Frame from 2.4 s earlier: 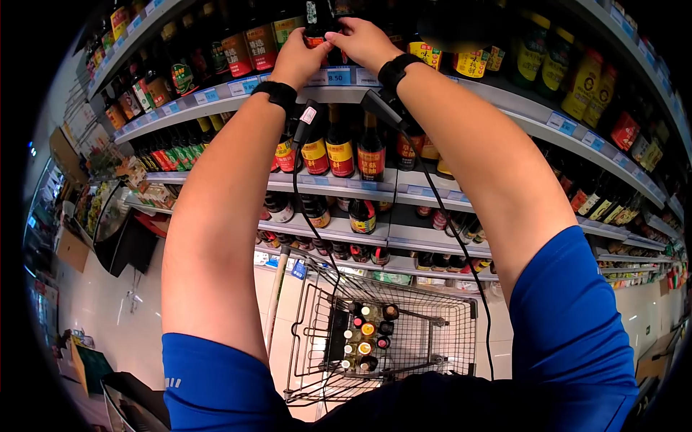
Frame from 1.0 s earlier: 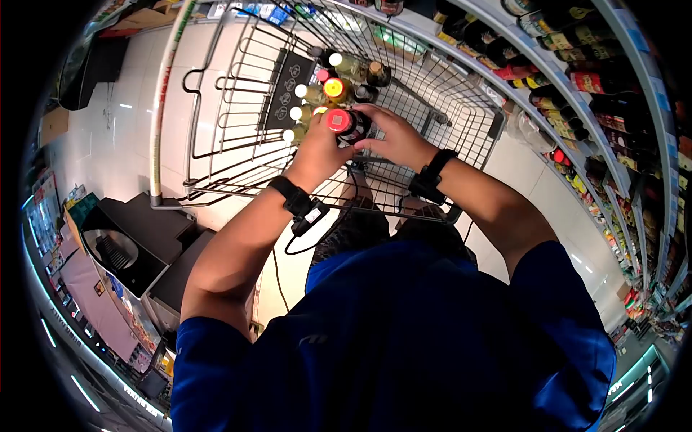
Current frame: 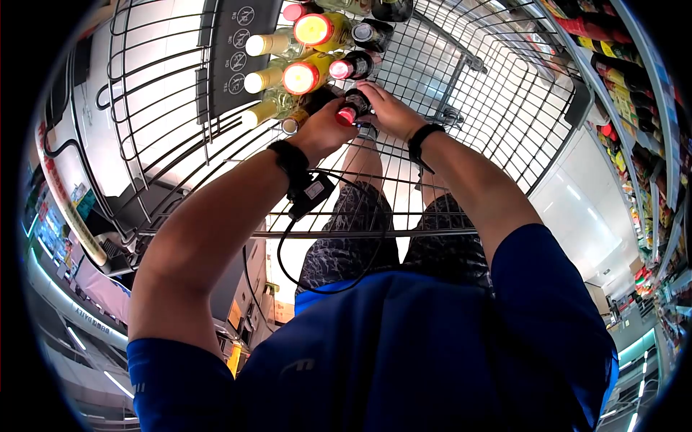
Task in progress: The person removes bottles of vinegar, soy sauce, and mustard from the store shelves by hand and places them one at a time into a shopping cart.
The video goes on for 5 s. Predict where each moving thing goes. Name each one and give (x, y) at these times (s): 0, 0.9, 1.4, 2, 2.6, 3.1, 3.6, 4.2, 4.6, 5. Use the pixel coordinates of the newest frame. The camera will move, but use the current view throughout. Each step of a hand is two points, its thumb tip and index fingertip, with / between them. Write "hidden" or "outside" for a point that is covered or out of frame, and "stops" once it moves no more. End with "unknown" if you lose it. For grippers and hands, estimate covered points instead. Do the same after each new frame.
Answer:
wire shopping cart: (346, 92) (346, 92) (362, 60) (325, 69) (232, 64) (173, 72) (133, 85) (113, 82) (103, 75) (103, 60)
small dark bottle with red cap: (353, 107) (85, 106) stops
right hand: (364, 113)/(359, 82) (561, 254)/(593, 224) (545, 369)/(562, 363) (497, 376)/(512, 371) (415, 368)/(432, 359) (243, 357)/(249, 347) (116, 306)/(111, 295) (70, 261)/(65, 249) (58, 251)/(54, 243) unknown

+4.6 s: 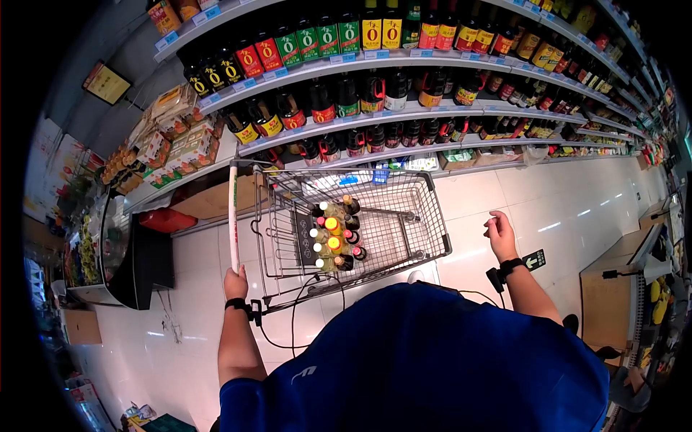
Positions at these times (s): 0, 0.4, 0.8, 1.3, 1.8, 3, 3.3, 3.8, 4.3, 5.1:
wire shopping cart: (346, 229) (328, 222) (322, 220) (328, 218) stops
green-label soy sauce bottle with yellow cap: outside outside outside outside outside (344, 54) (333, 86) (343, 191) (344, 195) (338, 189)
left hand: (241, 263)/(236, 271) (225, 258)/(219, 265) (222, 255)/(213, 260) outside outside outside (350, 110)/(344, 98) (350, 198)/(345, 191) (344, 197)/(340, 190) (342, 197)/(335, 196)
right hand: (489, 219)/(489, 212) (491, 192)/(491, 185) (487, 157)/(486, 150) (462, 3)/outside outside outside (357, 101)/(351, 81) (352, 193)/(349, 181) (350, 197)/(346, 186) (354, 189)/(354, 180)

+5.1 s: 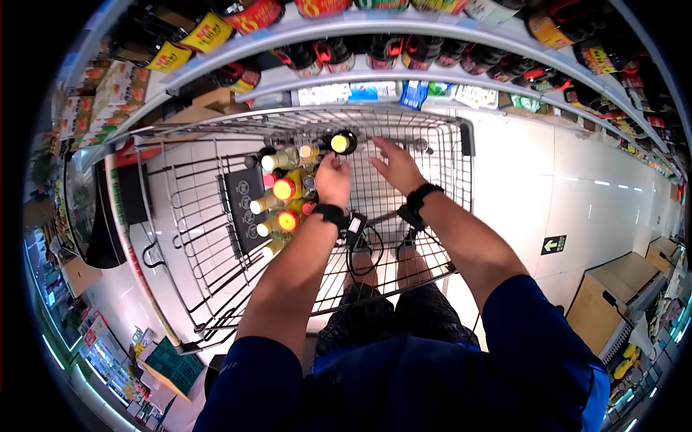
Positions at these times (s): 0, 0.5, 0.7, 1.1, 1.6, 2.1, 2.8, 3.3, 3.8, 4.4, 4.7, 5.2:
left hand: (346, 160)/(335, 153) outside unknown

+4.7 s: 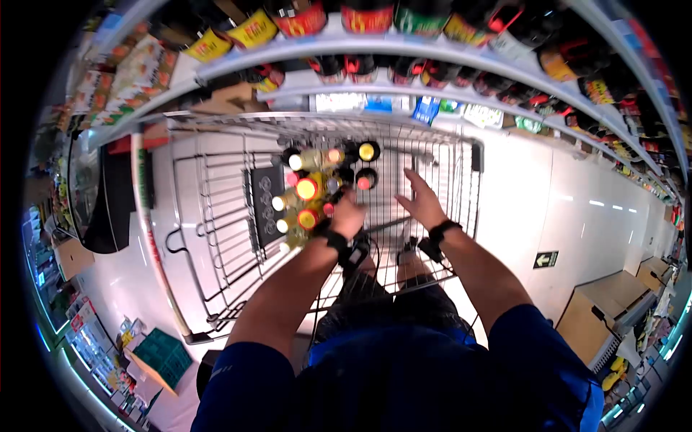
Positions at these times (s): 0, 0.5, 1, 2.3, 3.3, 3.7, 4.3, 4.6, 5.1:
white-label soy sauce bottle: hidden hidden hidden hidden (374, 215) (371, 204) (366, 204) stops
left hand: (355, 205)/(358, 192) outside/(289, 4) unknown

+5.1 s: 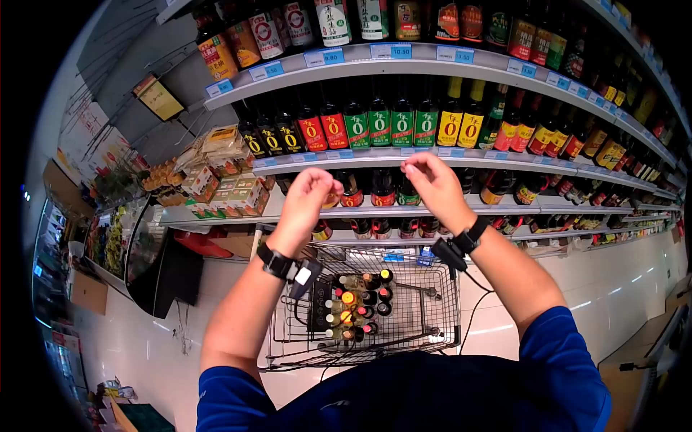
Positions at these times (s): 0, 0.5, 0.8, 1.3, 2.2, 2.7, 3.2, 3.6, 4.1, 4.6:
white-label soy sauce bottle: (332, 21) (332, 21) (333, 11) (325, 11) (366, 218) (389, 310) (392, 324) (389, 326) (384, 325) (374, 325)
left hand: (327, 174)/(331, 177) (318, 28)/(301, 18) (339, 16)/(316, 19) (330, 21)/(311, 7) (375, 251)/(363, 218) (394, 318)/(386, 299) (395, 329)/(388, 315) (391, 332)/(383, 322) (387, 329)/(379, 322) (373, 315)/(373, 318)
right hand: (407, 166)/(407, 161) (345, 19)/(355, 10) (340, 18)/(350, 18) (335, 18)/(341, 2) (383, 240)/(372, 209) (399, 314)/(394, 298) (398, 323)/(392, 313) (394, 322)/(389, 315) (393, 322)/(391, 314) (415, 312)/(414, 307)

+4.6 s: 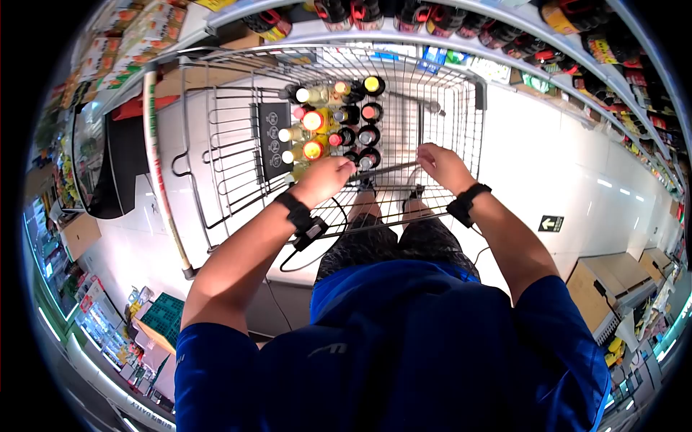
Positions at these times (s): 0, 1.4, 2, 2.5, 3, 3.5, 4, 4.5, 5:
wire shopping cart: (335, 140) (314, 154) (286, 155) (256, 152) (244, 137) (213, 153) stops
left hand: (351, 164)/(352, 166) (177, 216)/(176, 219) (156, 224)/(156, 227) (145, 231)/(147, 235) (140, 222)/(140, 226) (90, 290)/(97, 270) unknown
right hand: (421, 157)/(420, 147) (486, 246)/(488, 229) (457, 244)/(458, 226) (431, 245)/(433, 227) (428, 217)/(429, 198) (475, 75)/(454, 47) unknown

